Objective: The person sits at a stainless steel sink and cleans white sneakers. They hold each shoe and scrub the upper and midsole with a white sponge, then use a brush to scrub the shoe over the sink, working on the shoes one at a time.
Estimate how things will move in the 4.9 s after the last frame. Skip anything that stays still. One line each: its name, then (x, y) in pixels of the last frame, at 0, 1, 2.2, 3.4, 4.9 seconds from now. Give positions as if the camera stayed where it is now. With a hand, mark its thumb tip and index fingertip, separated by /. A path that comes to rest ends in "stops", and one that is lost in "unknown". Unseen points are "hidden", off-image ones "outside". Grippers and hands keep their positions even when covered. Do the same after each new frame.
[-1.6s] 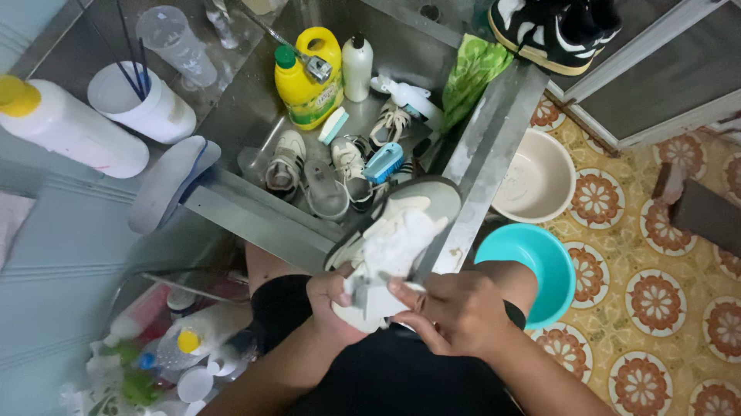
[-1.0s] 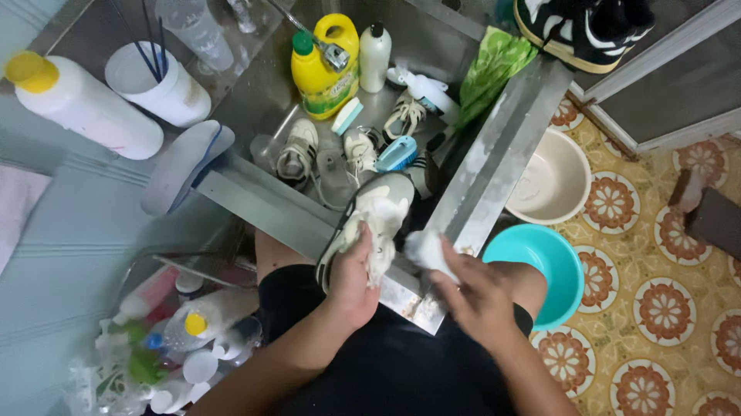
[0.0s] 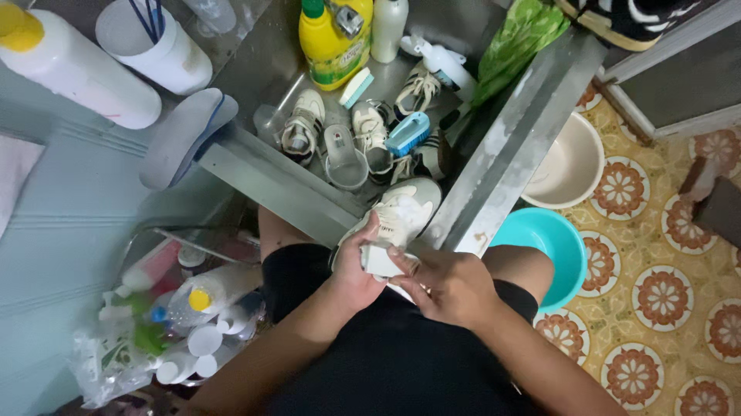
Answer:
white sneaker with black heel and gray sole: (394, 222) (387, 218) (343, 202) (393, 200) (393, 211)
white long-handled scrub brush: (384, 261) (399, 255) (420, 152) (401, 221) (388, 223)
left hand: (370, 208)/(406, 212) (356, 213)/(386, 204) (340, 205)/(358, 195) (401, 221)/(410, 208) (405, 245)/(405, 240)
right hand: (407, 274)/(398, 244) (405, 272)/(405, 243) (424, 182)/(426, 145) (420, 236)/(421, 207) (405, 243)/(411, 223)

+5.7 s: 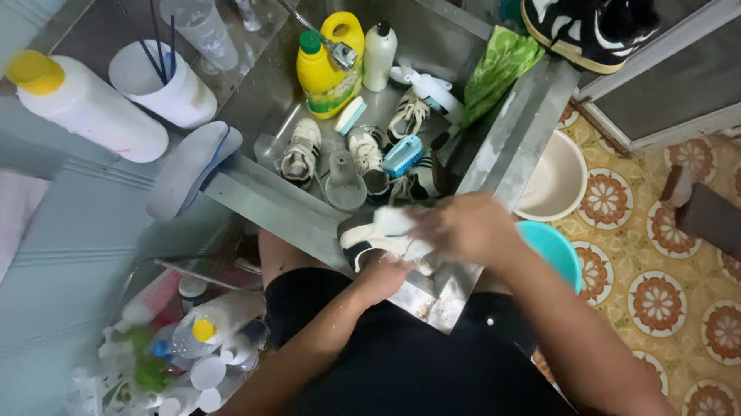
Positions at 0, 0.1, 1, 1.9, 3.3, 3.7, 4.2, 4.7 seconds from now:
white sneaker with black heel and gray sole: (384, 238) (382, 244) (392, 240) (391, 237) (396, 231) (391, 235) (402, 272) (406, 278)
white long-handled scrub brush: (396, 222) (379, 236) (389, 217) (419, 215) (395, 232) (490, 215) (471, 238) (454, 238)
left hand: (410, 265)/(410, 264) (403, 271)/(419, 260) (410, 268)/(419, 260) (414, 263)/(415, 258) (407, 264)/(410, 260) (391, 241)/(368, 218) (416, 231)/(405, 240) (427, 280)/(416, 255)
right hand: (417, 237)/(404, 218) (426, 250)/(402, 227) (401, 232)/(390, 218) (421, 237)/(416, 217) (414, 252)/(410, 226) (493, 234)/(493, 214) (471, 256)/(481, 228) (454, 258)/(459, 229)

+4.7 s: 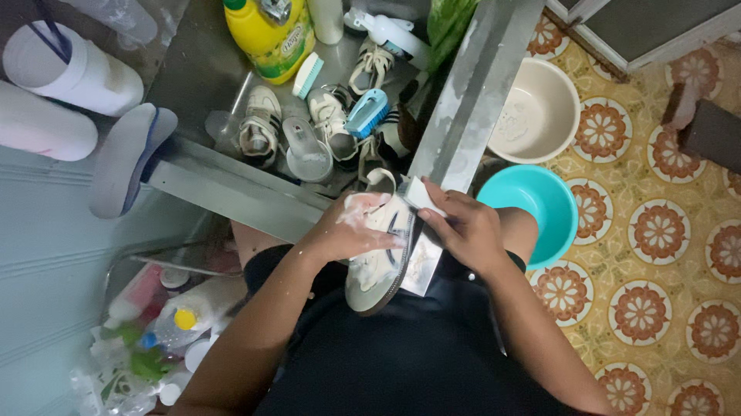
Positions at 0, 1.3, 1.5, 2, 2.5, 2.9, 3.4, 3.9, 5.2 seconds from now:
white sneaker with black heel and gray sole: (377, 245) (382, 249) (382, 249) (383, 250) (398, 228) (406, 187) (407, 212) (398, 221) (400, 224)
white long-handled scrub brush: (421, 198) (405, 212) (426, 195) (411, 212) (470, 171) (495, 184) (461, 205) (443, 243) (458, 248)
left hand: (397, 245)/(386, 220) (402, 242)/(402, 220) (405, 239)/(398, 206) (402, 243)/(397, 218) (405, 246)/(399, 216) (412, 223)/(415, 192) (400, 218)/(417, 201) (406, 221)/(430, 207) (423, 231)/(439, 211)
right hand: (423, 218)/(425, 187) (417, 224)/(414, 191) (423, 221)/(421, 190) (419, 228)/(416, 197) (468, 188)/(477, 162) (498, 204)/(493, 188) (482, 185)/(497, 204) (481, 202)/(494, 220) (491, 212)/(496, 218)

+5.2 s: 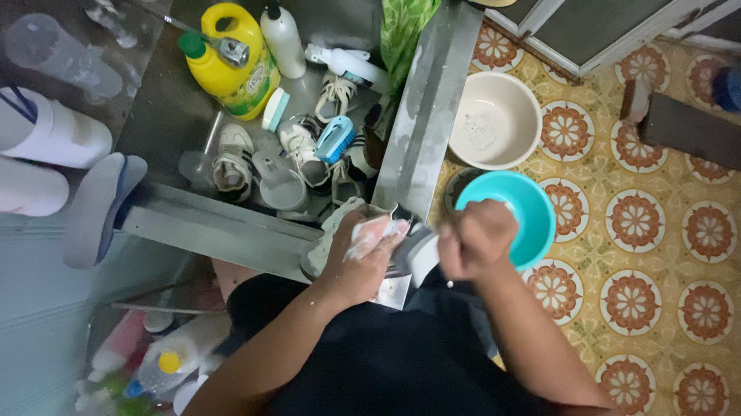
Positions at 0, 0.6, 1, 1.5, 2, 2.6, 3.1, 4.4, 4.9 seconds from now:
white sneaker with black heel and gray sole: (370, 240) (370, 241) (369, 242) (363, 241) (382, 237) (381, 236) (201, 223) (189, 258) (211, 228)
white long-handled scrub brush: (425, 257) (417, 264) (438, 236) (406, 273) (513, 202) (505, 208) (336, 190) (360, 230) hidden
left hand: (393, 245)/(405, 224) (395, 243)/(407, 229) (383, 249)/(402, 227) (392, 248)/(404, 232) (413, 248)/(412, 235) (381, 272)/(384, 245) (221, 235)/(213, 230) (194, 284)/(175, 281) (210, 238)/(213, 218)
right hand: (451, 219)/(456, 224) (447, 221)/(459, 229) (451, 215)/(465, 228) (441, 231)/(451, 240) (491, 207)/(490, 194) (503, 200)/(476, 199) (353, 217)/(348, 193) (321, 228)/(327, 225) (301, 223)/(302, 218)

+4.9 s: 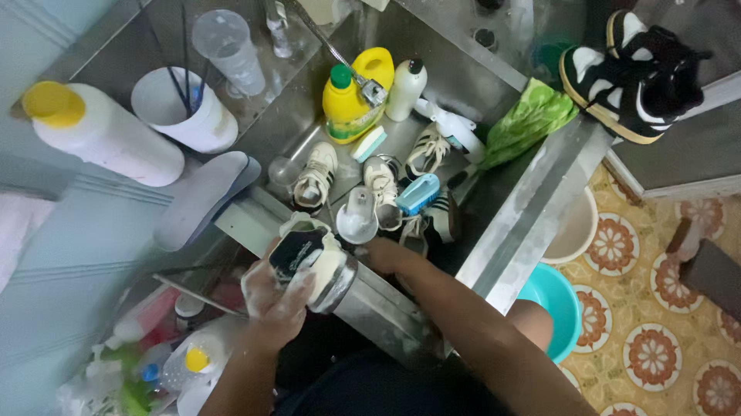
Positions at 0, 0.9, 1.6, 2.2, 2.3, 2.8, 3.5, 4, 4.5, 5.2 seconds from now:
white sneaker with black heel and gray sole: (310, 263) (372, 261) (458, 313) (450, 310) (457, 306) (451, 300) (456, 295) (429, 295) (421, 297) (414, 297)
white sponge: hidden (409, 216) (528, 304) (509, 322) (513, 313) (498, 307) (512, 300) (479, 323) (477, 314) (465, 320)
left hand: (308, 273)/(314, 252) (407, 289)/(401, 270) (468, 346)/(449, 299) (470, 337)/(460, 301) (470, 338)/(458, 304) (471, 329)/(454, 296) (472, 329)/(454, 297) (470, 334)/(457, 292) (434, 259)/(446, 268) (445, 246)/(445, 249)
right hand: (353, 257)/(353, 251) (410, 222)/(410, 212) (514, 307)/(530, 290) (504, 319)/(505, 310) (503, 313)/(504, 302) (487, 307)/(495, 294) (497, 310)/(500, 295) (489, 322)/(482, 307) (481, 314)/(474, 296) (470, 319)/(462, 305)

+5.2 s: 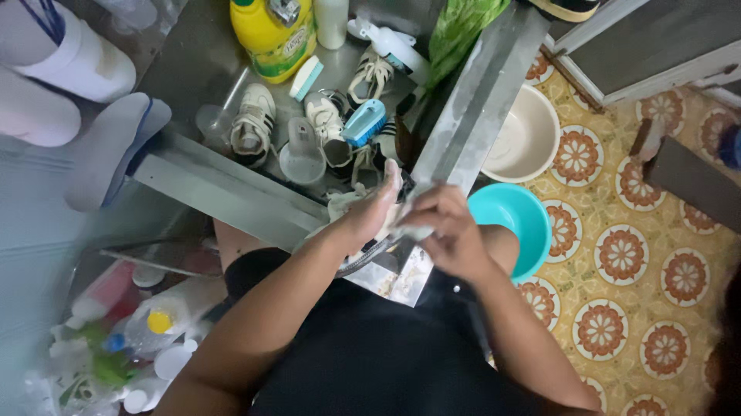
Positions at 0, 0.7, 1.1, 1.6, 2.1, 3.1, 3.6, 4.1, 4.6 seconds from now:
white sneaker with black heel and gray sole: (370, 225) (382, 228) (386, 225) (387, 214) (375, 215) (382, 214) (383, 213) (385, 209) (381, 224)
white sponge: (415, 232) (444, 203) (444, 202) (432, 216) (414, 252) (429, 232) (420, 256) (418, 258) (428, 238)
left hand: (389, 166)/(398, 175) (384, 182)/(400, 193) (385, 219)/(399, 200) (390, 202)/(396, 204) (372, 213)/(380, 219) (382, 214)/(389, 224) (388, 215)/(390, 228) (392, 212)/(396, 229) (376, 217)/(385, 225)
right hand: (420, 231)/(409, 218) (423, 210)/(426, 199) (430, 204)/(433, 195) (421, 223)/(425, 210) (402, 239)/(407, 233) (408, 237)/(411, 228) (406, 245)/(408, 236) (413, 245)/(414, 239) (406, 242)/(406, 235)

